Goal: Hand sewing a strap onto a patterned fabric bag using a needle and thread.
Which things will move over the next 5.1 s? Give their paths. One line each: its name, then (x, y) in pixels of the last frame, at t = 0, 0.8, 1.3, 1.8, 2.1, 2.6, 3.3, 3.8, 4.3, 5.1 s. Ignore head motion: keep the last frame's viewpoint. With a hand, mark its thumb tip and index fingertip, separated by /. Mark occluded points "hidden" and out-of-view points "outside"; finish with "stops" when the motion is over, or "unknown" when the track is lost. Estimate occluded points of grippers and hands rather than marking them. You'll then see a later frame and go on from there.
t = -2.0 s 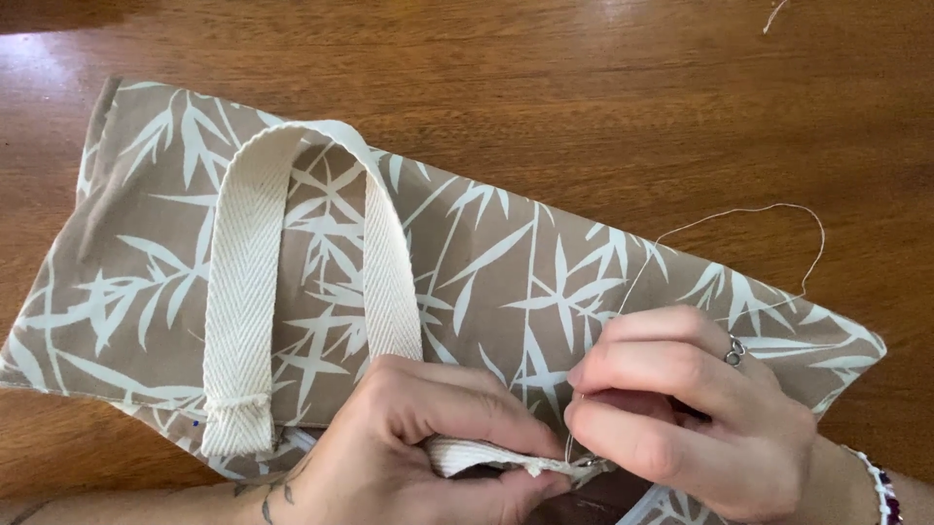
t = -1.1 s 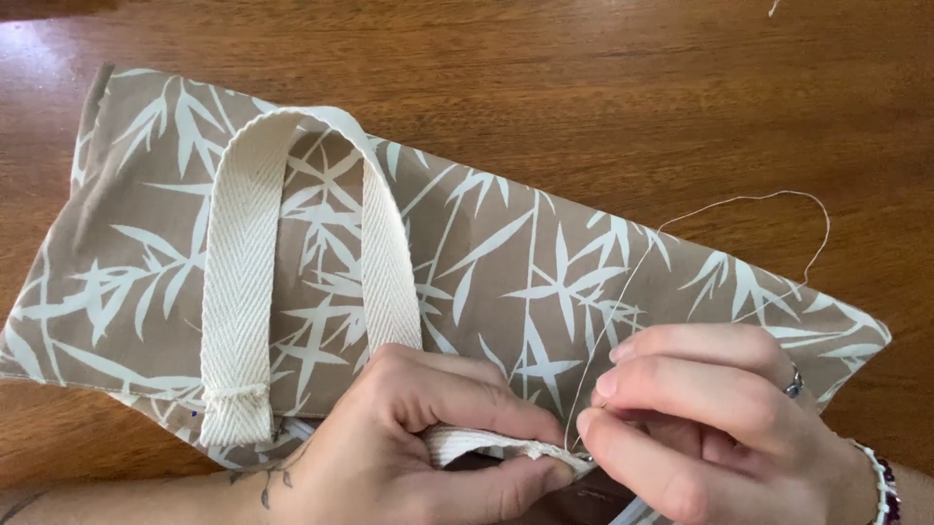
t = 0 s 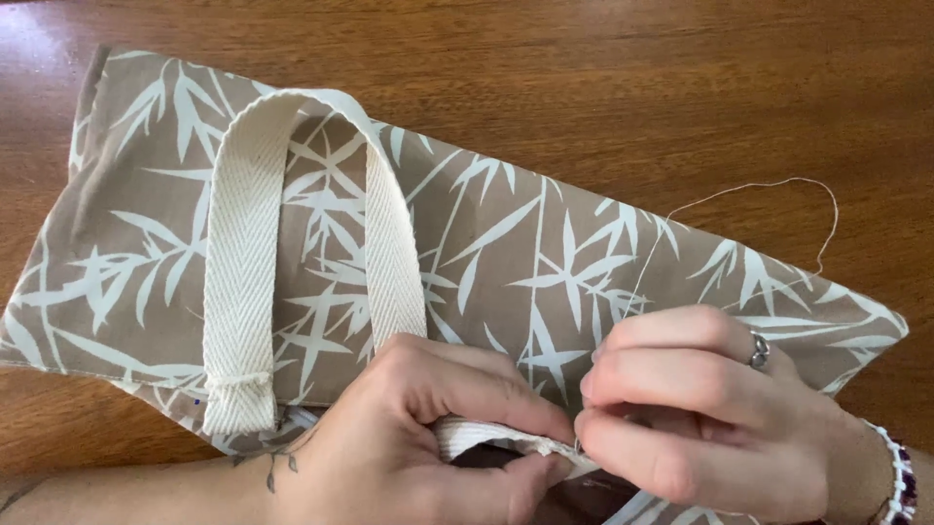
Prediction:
bamboo-patterned fabric bag with cream straps: (441, 283) (442, 289) (438, 315) (436, 326) (440, 327) (443, 330) (443, 326) (441, 328) (434, 320) (424, 312)
sewing needle with thread: (576, 437) (569, 419) (577, 444) outside (634, 429) (701, 298) outside outside (782, 220) (608, 451)
left hand: (566, 466)/(589, 446) (559, 451)/(585, 428) (562, 457)/(575, 443) (556, 437)/(555, 431) (560, 446)/(564, 432) (560, 442)/(555, 437) (563, 461)/(565, 450) (567, 482)/(573, 466) (566, 472)/(563, 453) (571, 476)/(565, 462)
right hand: (637, 409)/(590, 437) (609, 436)/(584, 430) (583, 524)/(584, 499) outside (602, 474)/(596, 406) (727, 274)/(732, 293) outside outside (845, 241)/(825, 204) (652, 439)/(608, 446)

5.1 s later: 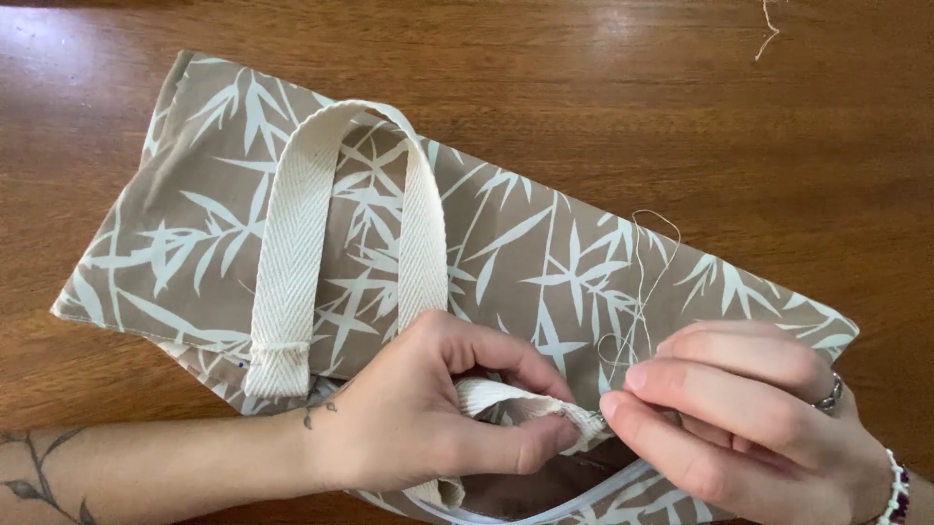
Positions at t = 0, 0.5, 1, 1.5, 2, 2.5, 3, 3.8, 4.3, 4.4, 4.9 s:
bamboo-patterned fabric bag with cream straps: (450, 295) (448, 294) (449, 295) (451, 300) (462, 301) (470, 304) (461, 304) (453, 289) (456, 290) (458, 289) (448, 294)
sewing needle with thread: (604, 411) (592, 414) (575, 401) (597, 388) (600, 453) (600, 448) (752, 353) (603, 387) (603, 398) (603, 401) (621, 474)
left hand: (572, 434)/(566, 427) (569, 434)/(564, 425) (563, 419)/(557, 411) (568, 423)/(569, 406) (565, 482)/(584, 449) (582, 484)/(595, 445) (574, 481)/(561, 469) (562, 411)/(568, 394) (593, 431)/(588, 423) (583, 424)/(587, 404) (537, 430)/(575, 439)
right hand: (640, 399)/(604, 408) (603, 387)/(588, 419) (595, 424)/(575, 405) (683, 349)/(653, 330) (615, 425)/(574, 402) (604, 452)/(599, 440) (774, 360)/(759, 332) (627, 336)/(605, 353) (634, 333)/(599, 360) (639, 339)/(604, 367) (672, 480)/(641, 451)

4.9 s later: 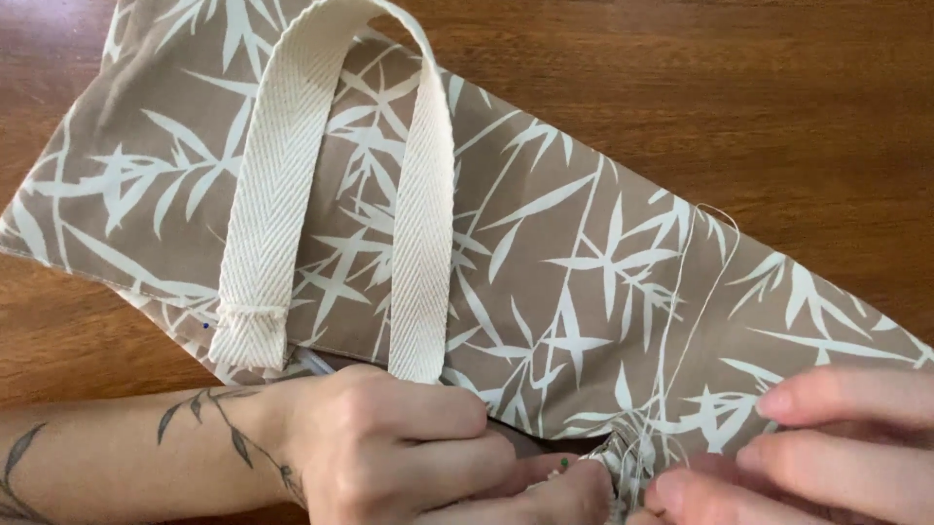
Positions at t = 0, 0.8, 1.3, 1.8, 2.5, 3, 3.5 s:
bamboo-patterned fabric bag with cream straps: (455, 274) (455, 278) (455, 275) (457, 275) (464, 286) stops
sewing needle with thread: (636, 503) (621, 502) (609, 461) (612, 394) (629, 388) outside (889, 127)
left hand: (546, 457)/(593, 473) (568, 481)/(586, 458) (579, 492)/(597, 465) (619, 457)/(618, 435) (624, 445)/(630, 420) (603, 415)/(561, 417) (603, 420)/(563, 419)
right hand: (697, 521)/(664, 482) (682, 500)/(652, 478) (643, 490)/(623, 442) (662, 339)/(622, 382) (684, 417)/(648, 391) outside (811, 167)/(812, 165)

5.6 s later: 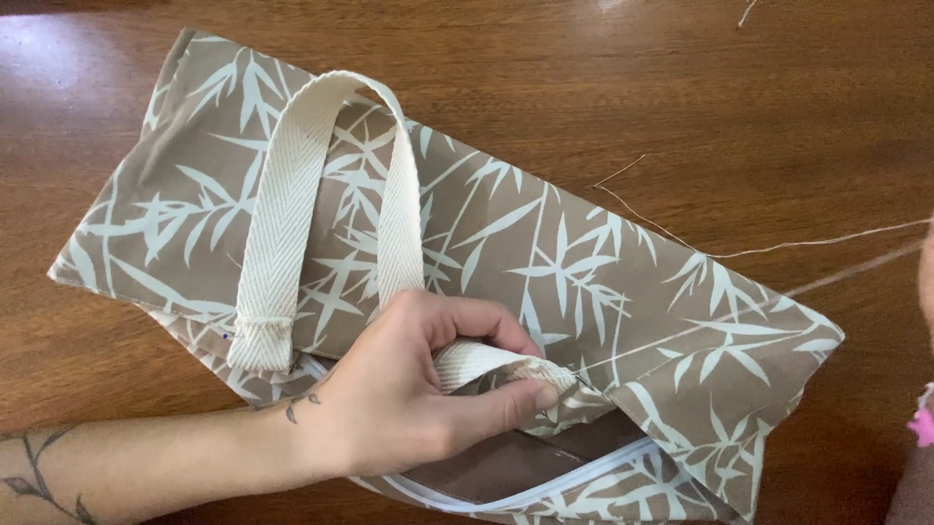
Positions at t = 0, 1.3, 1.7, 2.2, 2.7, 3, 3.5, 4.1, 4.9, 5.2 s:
sewing needle with thread: (922, 226) (638, 167) (659, 199) (605, 150) (651, 270) (722, 422) (593, 410) (587, 412) (567, 410) (560, 406)
left hand: (556, 393)/(526, 398) (557, 396)/(546, 387) (558, 397)/(546, 390) (556, 402)/(543, 398) (557, 417)/(545, 400) (558, 428)/(549, 407) (555, 428)/(547, 407) (555, 427)/(548, 406) (551, 418)/(544, 392) (548, 405)/(541, 386)
right hand: (926, 124)/(910, 149) (648, 176)/(635, 160) (680, 200)/(673, 186) (596, 163)/(606, 143) (672, 277)/(642, 274) (690, 420)/(648, 403) (638, 425)/(622, 407) (616, 409)/(604, 413) (582, 432)/(578, 427) (581, 433)/(580, 428)

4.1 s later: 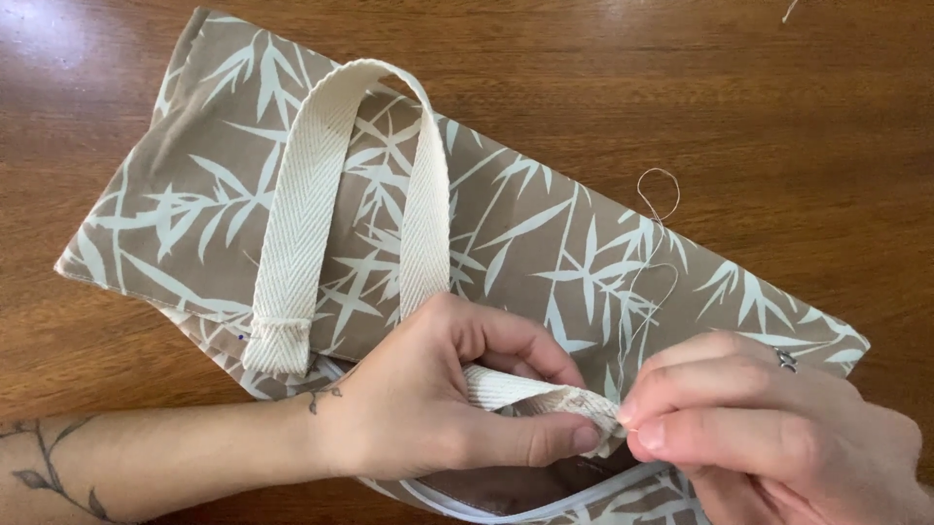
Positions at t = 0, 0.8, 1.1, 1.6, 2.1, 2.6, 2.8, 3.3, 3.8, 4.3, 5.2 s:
bamboo-patterned fabric bag with cream straps: (460, 289) (460, 288) (463, 292) (467, 294) (478, 296) (459, 290) (458, 288) (460, 291) (464, 294) (458, 287) (456, 286)
sewing needle with thread: (625, 427) (605, 426) (597, 420) (611, 419) (604, 452) (638, 479) (635, 479) (600, 463) (748, 458) (619, 509) (614, 468)
left hand: (592, 442)/(581, 418) (586, 432)/(576, 404) (582, 418)/(573, 396) (586, 416)/(569, 397) (577, 468)/(572, 431) (567, 476)/(585, 430) (556, 463)/(590, 437) (554, 431)/(577, 461) (566, 483)/(576, 472) (560, 459)/(571, 464) (553, 468)/(570, 459)
right hand: (656, 425)/(645, 430) (622, 450)/(617, 445) (619, 450)/(619, 445) (641, 455)/(610, 433) (598, 476)/(613, 480) (647, 483)/(648, 480) (640, 463)/(654, 473) (603, 480)/(611, 460) (748, 471)/(727, 469) (634, 491)/(613, 482) (620, 438)/(600, 477)

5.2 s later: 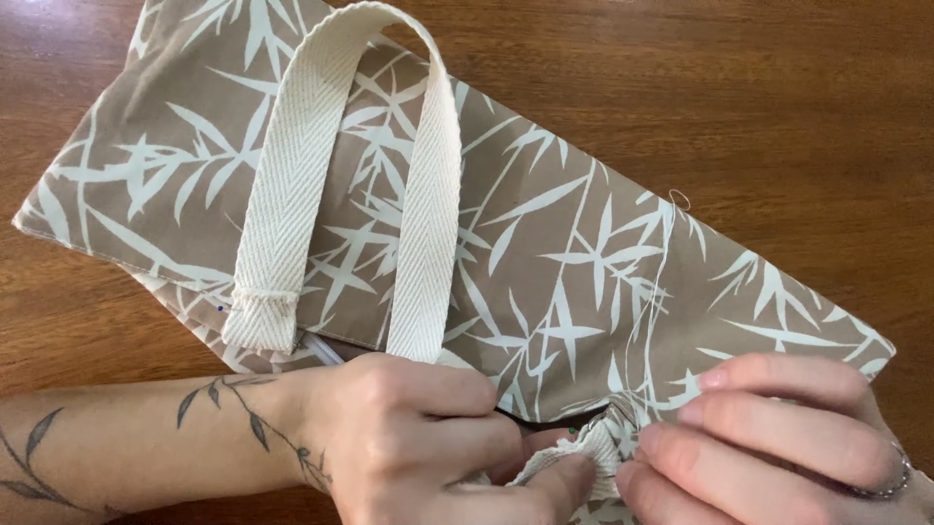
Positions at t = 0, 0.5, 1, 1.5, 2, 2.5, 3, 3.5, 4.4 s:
bamboo-patterned fabric bag with cream straps: (461, 265) (461, 265) (470, 272) (479, 276) (482, 283) (474, 291) (482, 283) (490, 288) (483, 282)
sewing needle with thread: (625, 470) (617, 472) (612, 414) (625, 437) (644, 391) (893, 294) outside (644, 373) outside
left hand: (562, 469)/(579, 459) (564, 492)/(578, 456) (586, 445)/(592, 409) (607, 430)/(532, 357) (605, 412)/(504, 337) (600, 409)/(494, 342) (585, 384)/(493, 336) (596, 386)/(500, 337) (595, 380)/(496, 334)
right hand: (634, 438)/(608, 478) (635, 433)/(648, 466) (655, 426)/(612, 387) (650, 355)/(617, 369) (664, 405)/(643, 365) outside outside/(902, 179) (674, 377)/(650, 360) outside

